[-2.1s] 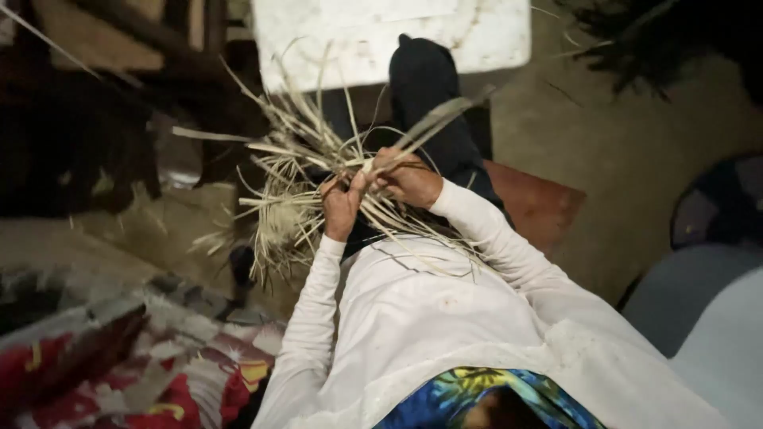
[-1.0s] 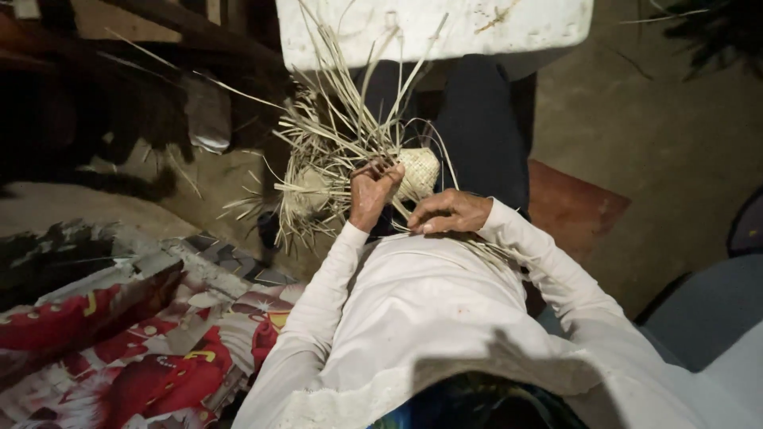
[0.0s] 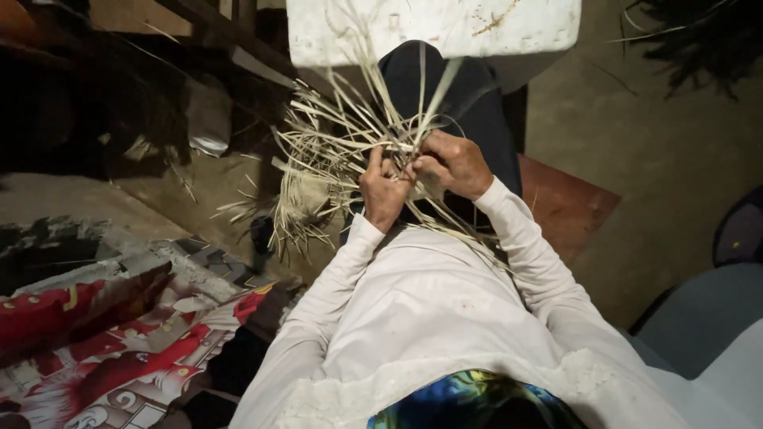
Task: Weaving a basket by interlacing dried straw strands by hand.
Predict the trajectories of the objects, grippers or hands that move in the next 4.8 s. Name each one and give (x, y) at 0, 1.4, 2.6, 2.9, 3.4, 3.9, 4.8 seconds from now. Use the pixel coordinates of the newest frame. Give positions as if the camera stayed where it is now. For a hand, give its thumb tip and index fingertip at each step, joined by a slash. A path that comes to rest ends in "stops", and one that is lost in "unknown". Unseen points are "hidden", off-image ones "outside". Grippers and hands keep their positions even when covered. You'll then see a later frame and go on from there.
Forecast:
left hand: (413, 167)/(390, 140) (401, 176)/(397, 178) (401, 176)/(401, 177) (399, 179)/(401, 177) (402, 171)/(401, 174) (411, 179)/(410, 178) (410, 172)/(411, 179)
right hand: (414, 162)/(422, 161) (413, 172)/(397, 162) (404, 167)/(404, 161) (396, 168)/(393, 169) (417, 186)/(405, 170) (406, 191)/(410, 189) (408, 184)/(415, 182)

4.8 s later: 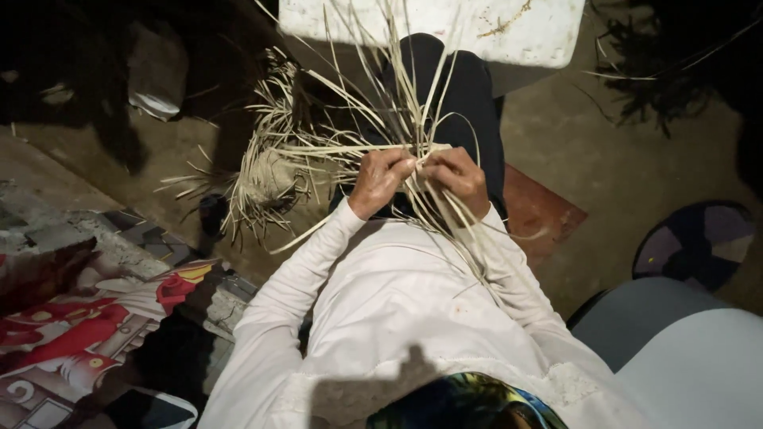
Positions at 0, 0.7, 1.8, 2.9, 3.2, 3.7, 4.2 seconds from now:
small partly woven straw basket with loose strands: (424, 162) (433, 160) (439, 162) (436, 164) (441, 160) (445, 168) (454, 171)
left hand: (414, 163)/(413, 170) (426, 170)/(432, 161) (415, 156)/(420, 169) (428, 162)/(424, 171) (436, 161)/(427, 165) (436, 164)/(445, 159) (446, 157)/(435, 169)
right hand: (417, 176)/(422, 174) (427, 166)/(432, 158) (445, 166)/(447, 164) (446, 173)/(456, 174) (450, 176)/(448, 168) (442, 175)/(446, 160) (418, 226)/(424, 219)

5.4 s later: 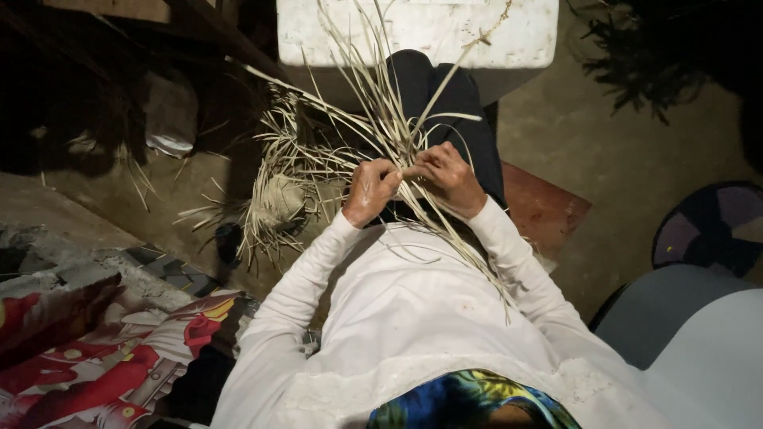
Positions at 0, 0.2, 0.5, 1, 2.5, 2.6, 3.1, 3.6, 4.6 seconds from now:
left hand: (400, 177)/(399, 184) (399, 176)/(399, 180) (399, 176)/(402, 177) (404, 170)/(401, 183) (414, 173)/(417, 172) (412, 174)/(418, 171) (423, 175)/(419, 183) (415, 171)/(416, 174) (417, 177)/(415, 181)
right hand: (414, 169)/(412, 166) (408, 168)/(402, 160) (414, 169)/(408, 174) (410, 186)/(409, 183) (426, 163)/(426, 164) (415, 168)/(422, 163) (425, 162)/(425, 166) (427, 181)/(427, 179) (414, 158)/(421, 163)

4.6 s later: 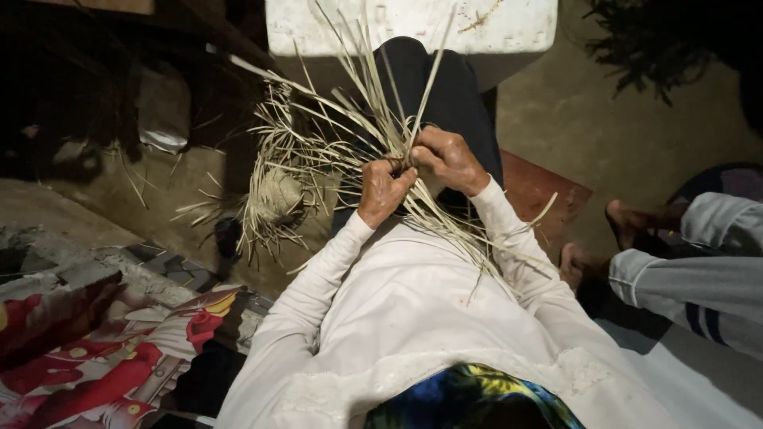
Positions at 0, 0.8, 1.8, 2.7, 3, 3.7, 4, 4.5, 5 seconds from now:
small partly woven straw basket with loose strands: (422, 169) (424, 167) (423, 168) (412, 165) (410, 166) (405, 170) (401, 172) (404, 176) (407, 177)
left hand: (414, 170)/(412, 174) (417, 163)/(409, 169) (412, 158)/(408, 150) (358, 166)/(352, 183) (391, 175)/(378, 190) (394, 182)/(393, 186) (390, 181)/(393, 182) (390, 179)/(393, 180) (397, 182)/(399, 181)
right hand: (411, 151)/(417, 156) (514, 199)/(511, 173) (403, 241)/(402, 237) (416, 175)/(401, 163) (412, 177)/(399, 164) (397, 180)/(400, 173) (404, 170)/(395, 166) (400, 190)/(402, 185) (404, 192)/(409, 183)

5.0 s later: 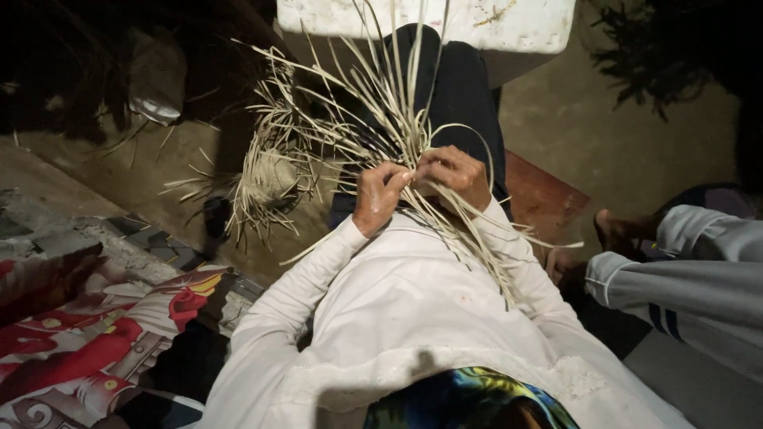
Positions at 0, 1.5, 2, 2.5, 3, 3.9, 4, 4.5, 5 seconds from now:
small partly woven straw basket with loose strands: (420, 170) (428, 164) (429, 163) (435, 165) (436, 160) (438, 158) (436, 156) (434, 158) (444, 161)
left hand: (408, 175)/(410, 174) (421, 167)/(415, 173) (416, 168)/(421, 167) (434, 166)/(429, 176) (430, 163)/(429, 167) (431, 153)/(424, 156) (431, 155)/(427, 153) (430, 153)/(426, 162) (429, 157)/(425, 161)
right hand: (418, 186)/(422, 177) (440, 193)/(436, 176) (427, 157)/(425, 157) (432, 164)/(436, 158) (438, 153)/(439, 152) (438, 152)/(443, 149) (435, 148)/(438, 142) (432, 155)/(443, 157) (387, 259)/(393, 252)

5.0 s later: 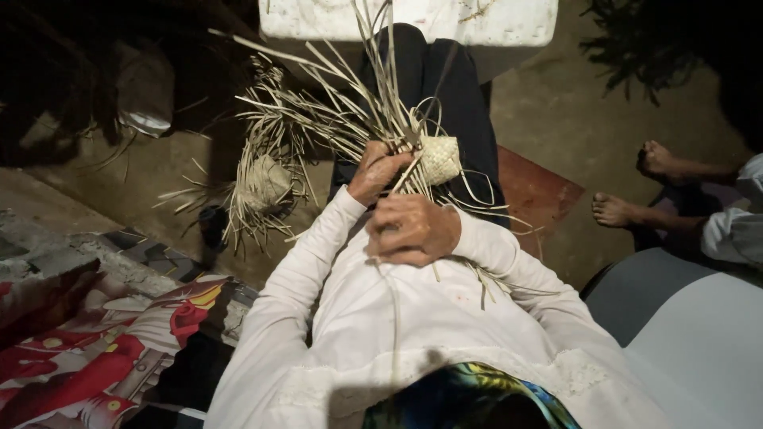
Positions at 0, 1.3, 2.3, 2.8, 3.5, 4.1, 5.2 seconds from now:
small partly woven straw basket with loose strands: (432, 158) (413, 152) (414, 152) (418, 155) (422, 153) (422, 153) (425, 159)
left hand: (417, 155)/(413, 159) (403, 162)/(404, 163) (400, 159)/(402, 165) (410, 159)/(411, 164) (416, 158)/(413, 168) (414, 156)/(419, 158) (423, 160)/(418, 169)
right hand: (376, 260)/(383, 253) (413, 153)/(406, 154) (433, 183)/(415, 166) (405, 144)/(415, 147) (412, 147)/(423, 153) (427, 167)/(428, 166) (431, 165)/(428, 151)

